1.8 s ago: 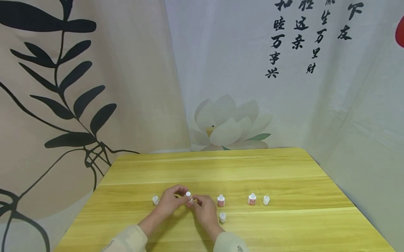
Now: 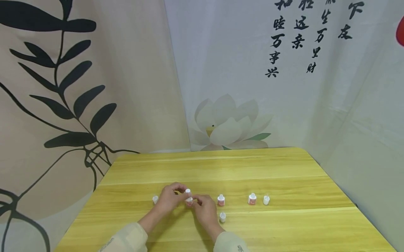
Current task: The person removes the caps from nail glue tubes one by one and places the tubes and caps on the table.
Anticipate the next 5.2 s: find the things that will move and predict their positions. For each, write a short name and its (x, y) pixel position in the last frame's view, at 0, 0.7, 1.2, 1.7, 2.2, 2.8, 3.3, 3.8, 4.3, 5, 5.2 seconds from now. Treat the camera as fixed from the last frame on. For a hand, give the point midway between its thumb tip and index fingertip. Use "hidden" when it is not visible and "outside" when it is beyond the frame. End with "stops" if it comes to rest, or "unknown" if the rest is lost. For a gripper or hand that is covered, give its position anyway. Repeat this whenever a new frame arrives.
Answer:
white nail glue cap with brush: (188, 193) (186, 190) (185, 190) (184, 190) (182, 190) (180, 189) (179, 189) (177, 186) (178, 184) (181, 184) (181, 184)
left hand: (186, 192) (184, 190) (183, 190) (181, 189) (179, 189) (177, 189) (176, 189) (174, 185) (175, 182) (178, 184) (178, 184)

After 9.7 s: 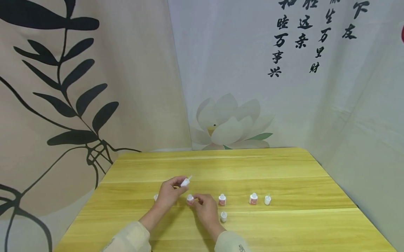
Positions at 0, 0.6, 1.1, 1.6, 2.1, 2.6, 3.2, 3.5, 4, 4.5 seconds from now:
white nail glue cap with brush: (185, 183) (185, 182) (185, 182) (185, 181) (186, 180) (186, 181) (185, 180) (186, 183) (184, 189) (183, 198)
left hand: (184, 182) (184, 181) (184, 183) (184, 182) (184, 180) (184, 181) (184, 181) (184, 183) (183, 189) (182, 200)

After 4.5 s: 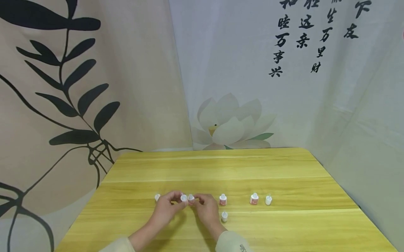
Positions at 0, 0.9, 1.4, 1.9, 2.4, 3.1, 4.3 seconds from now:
white nail glue cap with brush: (184, 198) (187, 208) (187, 210) (188, 212) stops
left hand: (183, 199) (186, 210) (186, 212) stops

